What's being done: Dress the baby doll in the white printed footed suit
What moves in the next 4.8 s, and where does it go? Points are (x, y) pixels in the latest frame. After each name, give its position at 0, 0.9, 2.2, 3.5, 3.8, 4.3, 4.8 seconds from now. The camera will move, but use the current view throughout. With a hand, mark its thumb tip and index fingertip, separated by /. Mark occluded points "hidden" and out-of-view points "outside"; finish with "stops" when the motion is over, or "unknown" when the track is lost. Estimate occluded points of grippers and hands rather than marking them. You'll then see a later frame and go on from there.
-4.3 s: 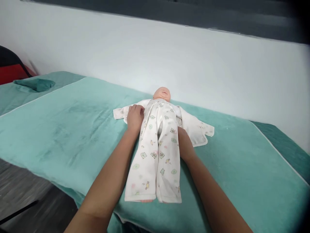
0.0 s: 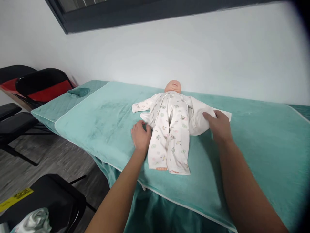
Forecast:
white printed baby shirt: (197, 114) (161, 108) (169, 109) (166, 107) (171, 107) (172, 110) (174, 113)
left hand: (147, 126)/(146, 124) (149, 122)/(148, 121) (146, 115)/(147, 111) (159, 116)/(160, 114) (169, 122)/(178, 121) (167, 95)/(169, 95) (174, 91)/(174, 93)
right hand: (204, 113)/(205, 115) (161, 101)/(160, 101) (162, 96)/(161, 95) (174, 101)/(170, 99) (183, 100)/(179, 98) (176, 95)/(182, 97) (179, 95)/(182, 99)

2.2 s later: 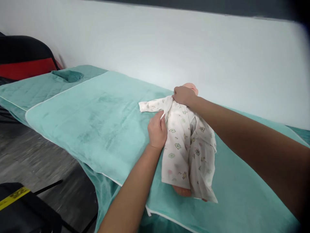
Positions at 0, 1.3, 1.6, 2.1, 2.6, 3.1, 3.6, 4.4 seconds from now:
white printed baby shirt: (186, 113) (187, 111) (196, 113) (191, 116) (190, 119) (189, 116) (189, 117) (187, 118)
left hand: (163, 117)/(164, 113) (181, 122)/(182, 119) (196, 131)/(209, 131) (189, 97)/(191, 98) (194, 95)/(193, 97) (191, 89)/(192, 90) (192, 90)/(192, 90) (196, 90)/(192, 88)
right hand: (176, 98)/(174, 97) (195, 105)/(190, 102) (206, 106)/(203, 103) (198, 100)/(204, 103) (199, 100)/(201, 104) (198, 88)/(197, 93) (197, 93)/(194, 91) (189, 95)/(191, 93)

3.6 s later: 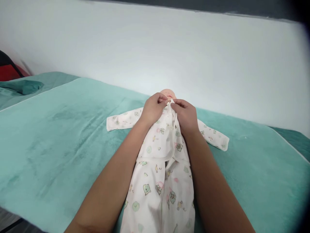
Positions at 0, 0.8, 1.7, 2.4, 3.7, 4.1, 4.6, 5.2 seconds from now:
left hand: (167, 102)/(168, 102) (170, 103)/(167, 99) (166, 105)/(168, 101) (168, 105)/(166, 111) (166, 105)/(163, 107) (163, 100)/(164, 103) (164, 114)/(167, 116) (166, 114)/(166, 117)
right hand: (173, 105)/(170, 103) (164, 109)/(167, 105) (173, 109)/(170, 104) (176, 107)/(170, 109) (176, 108)/(168, 107) (176, 110)/(172, 104) (170, 120)/(172, 117) (173, 116)/(169, 116)

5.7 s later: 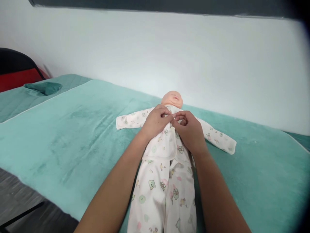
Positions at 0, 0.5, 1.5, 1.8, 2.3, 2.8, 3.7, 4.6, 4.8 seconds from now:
right hand: (173, 120)/(175, 117) (173, 120)/(175, 118) (177, 119)/(175, 117) (176, 120)/(175, 117) (176, 120)/(175, 117) (177, 120)/(176, 117) (176, 120)/(177, 117) (179, 118)/(178, 117) (179, 118)/(178, 117)

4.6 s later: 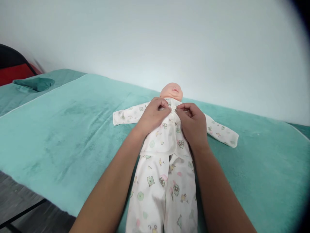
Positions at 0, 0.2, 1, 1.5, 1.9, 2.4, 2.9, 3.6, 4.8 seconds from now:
left hand: (169, 109)/(168, 112) (170, 109)/(169, 108) (175, 124)/(172, 127) (177, 123)/(174, 127) (178, 123)/(175, 124) (180, 121)/(177, 123) (176, 124)/(175, 120) (179, 124)/(176, 121) (175, 125)/(170, 123)
right hand: (178, 111)/(177, 110) (178, 111)/(177, 110) (180, 137)/(181, 139) (183, 126)/(187, 133) (176, 130)/(181, 137) (174, 129)/(178, 127) (174, 131)/(178, 128) (172, 130)/(175, 128) (176, 125)/(175, 127)

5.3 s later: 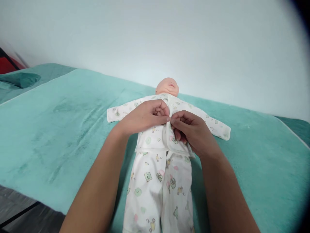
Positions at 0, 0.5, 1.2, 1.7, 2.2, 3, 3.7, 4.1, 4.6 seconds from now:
white printed baby shirt: (165, 128) (165, 128) (165, 127) (167, 124) (167, 124) (167, 124) (165, 121) stops
left hand: (171, 120)/(167, 119) (166, 122)/(166, 118) (168, 121)/(168, 115) (158, 102)/(159, 101) (162, 108)/(172, 109) (161, 110)/(163, 117) (135, 114)/(132, 102) (114, 121)/(110, 117) (103, 115)/(105, 112)
right hand: (171, 119)/(171, 123) (171, 119)/(172, 123) (173, 117)/(173, 122) (190, 111)/(188, 109) (177, 115)/(171, 114) (175, 118)/(173, 112) (187, 116)/(185, 106) (219, 132)/(224, 130) (226, 126)/(226, 124)

